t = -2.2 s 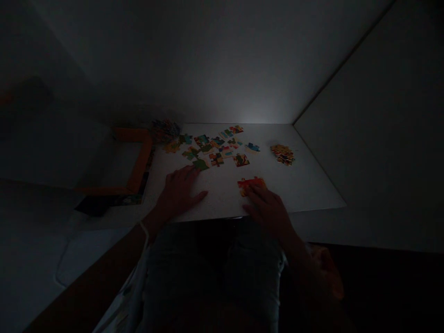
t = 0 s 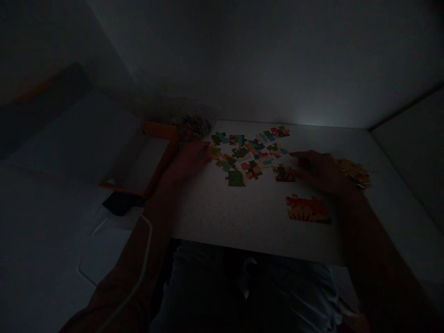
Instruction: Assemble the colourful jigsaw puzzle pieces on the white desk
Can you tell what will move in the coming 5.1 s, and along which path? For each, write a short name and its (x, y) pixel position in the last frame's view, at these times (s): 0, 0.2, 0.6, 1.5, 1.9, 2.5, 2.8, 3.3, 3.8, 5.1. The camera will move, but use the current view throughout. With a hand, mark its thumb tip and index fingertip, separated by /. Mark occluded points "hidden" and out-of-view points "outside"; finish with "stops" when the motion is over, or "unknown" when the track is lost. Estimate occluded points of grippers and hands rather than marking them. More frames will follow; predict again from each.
yellow puzzle piece: (214, 153) (209, 153) (210, 162) (215, 189) (230, 193) (229, 192) (235, 191) (246, 184) (244, 187) (252, 192)
green and yellow puzzle piece: (226, 163) (226, 163) (226, 163) (226, 163) (232, 174) (230, 171) (226, 172) (223, 179) (227, 185) (234, 190)
plain green puzzle piece: (236, 179) (236, 179) (236, 179) (251, 175) (251, 167) stops
left hand: (210, 157)/(212, 144) (211, 159)/(209, 144) (211, 158)/(205, 157) (221, 190)/(214, 168) (234, 170)/(232, 155) (227, 171)/(226, 162) (224, 169)/(219, 167) (225, 185)/(222, 169) (233, 183)/(227, 173) (230, 154)/(230, 145)
right hand: (293, 169)/(293, 155) (292, 169)/(291, 156) (292, 169)/(292, 157) (260, 185)/(248, 173) (244, 195)/(244, 181) (238, 205)/(231, 187) (248, 198)/(241, 181) (253, 192)/(253, 176) (251, 193)/(251, 178) (269, 170)/(266, 160)

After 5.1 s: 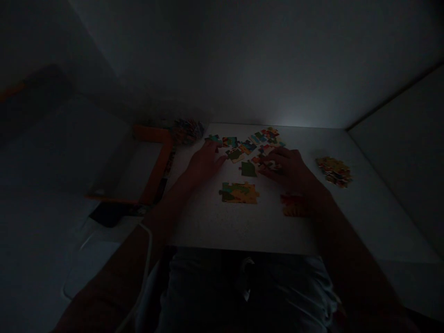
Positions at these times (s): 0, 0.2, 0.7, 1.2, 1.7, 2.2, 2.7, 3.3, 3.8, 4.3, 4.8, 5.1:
yellow puzzle piece: (248, 193) (248, 193) (248, 193) (248, 193) (249, 193) (255, 197) (260, 199) stops
green and yellow puzzle piece: (230, 192) (230, 192) (230, 192) (230, 192) (230, 192) (229, 194) (236, 200) (236, 200) hidden hidden hidden hidden
teal and orange corner puzzle piece: (230, 142) (231, 141) (229, 142) (209, 185) (202, 197) (203, 193) (200, 193) (204, 196) (208, 201) stops
teal and green puzzle piece: (213, 140) (213, 140) (213, 140) (213, 140) (213, 140) (213, 140) (213, 140) (234, 188) (238, 198) (233, 201) (232, 201) (228, 204)
left hand: (225, 156)/(225, 148) (229, 148)/(232, 138) (229, 146)/(227, 138) (209, 189)/(210, 175) (208, 206)/(203, 186) (207, 201)/(212, 186) (201, 199)/(202, 183) (201, 203)/(202, 185) (208, 212)/(208, 191) (207, 212)/(207, 192) stops
right hand: (263, 171)/(259, 161) (257, 180)/(253, 169) (257, 183)/(252, 167) (257, 183)/(253, 168) (253, 187)/(247, 170) (243, 209)/(227, 198) (216, 149)/(218, 135) (244, 196)/(237, 178) (235, 209)/(241, 189) (234, 214)/(227, 197) (236, 215)/(231, 197) (231, 218)/(225, 203)

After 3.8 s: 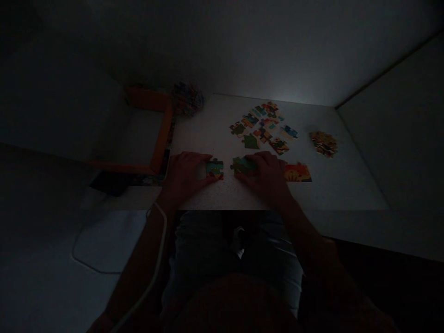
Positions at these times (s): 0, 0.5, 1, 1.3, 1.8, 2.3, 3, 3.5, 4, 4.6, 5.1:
red and orange joined puzzle section: (297, 173) (297, 173) (297, 173) (297, 173) (297, 173) (297, 173) (297, 173) (297, 173) (298, 173) (294, 173) (288, 170)
green and yellow puzzle piece: hidden hidden hidden hidden hidden (246, 169) (248, 168) (249, 169) (251, 170) (254, 165) (253, 165)
teal and green puzzle piece: (241, 166) (237, 169) (237, 169) (233, 172) (232, 171) (229, 169) (230, 169) (228, 169) (225, 166) (218, 168) (218, 168)
left hand: (217, 177)/(215, 158) (216, 177)/(215, 159) (215, 176)/(215, 160) (215, 176)/(216, 162) (215, 178)/(224, 176) (215, 178)/(221, 171) (216, 179)/(223, 172) (217, 179)/(224, 172) (240, 192)/(243, 171) (277, 202)/(276, 177) (286, 203)/(282, 177)
right hand: (240, 175)/(246, 157) (240, 179)/(233, 164) (241, 180)/(237, 164) (237, 183)/(231, 170) (242, 182)/(237, 162) (248, 184)/(242, 167) (245, 186)/(237, 172) (244, 190)/(236, 174) (298, 189)/(299, 170) (293, 181)/(291, 164) (287, 179)/(288, 162)

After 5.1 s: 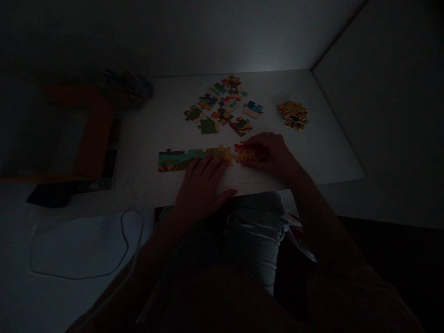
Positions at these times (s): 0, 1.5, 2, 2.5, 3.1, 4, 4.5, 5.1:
red and orange joined puzzle section: (250, 153) (241, 166) stops
yellow puzzle piece: (223, 155) (214, 167) stops
green and yellow puzzle piece: (206, 154) (196, 166) stops
teal and orange corner puzzle piece: (167, 162) (167, 162) (162, 167) (161, 167) (164, 169) (154, 177) stops
left hand: (236, 191)/(233, 163) (232, 195)/(232, 168) (154, 181)/(159, 159) (150, 175)/(154, 157) (152, 178)/(160, 160) (144, 190)/(154, 167) (142, 190)/(149, 168) (146, 189)/(151, 166)
right hand: (245, 163)/(245, 144) (275, 131)/(268, 126) (261, 137)/(260, 133) (256, 139)/(256, 133) (256, 138)/(257, 131) (243, 135)/(248, 126) (246, 135)/(243, 123) (245, 128)/(247, 119)

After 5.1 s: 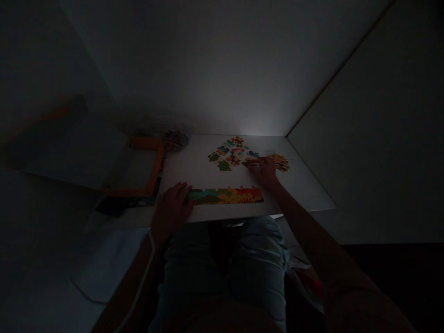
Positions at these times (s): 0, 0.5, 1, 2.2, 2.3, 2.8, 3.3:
orange and green patterned puzzle piece: (237, 141) (237, 141) hidden (257, 181) (256, 182) (256, 186) (256, 186)
right hand: (251, 168)/(252, 162) (241, 144)/(247, 141) unknown

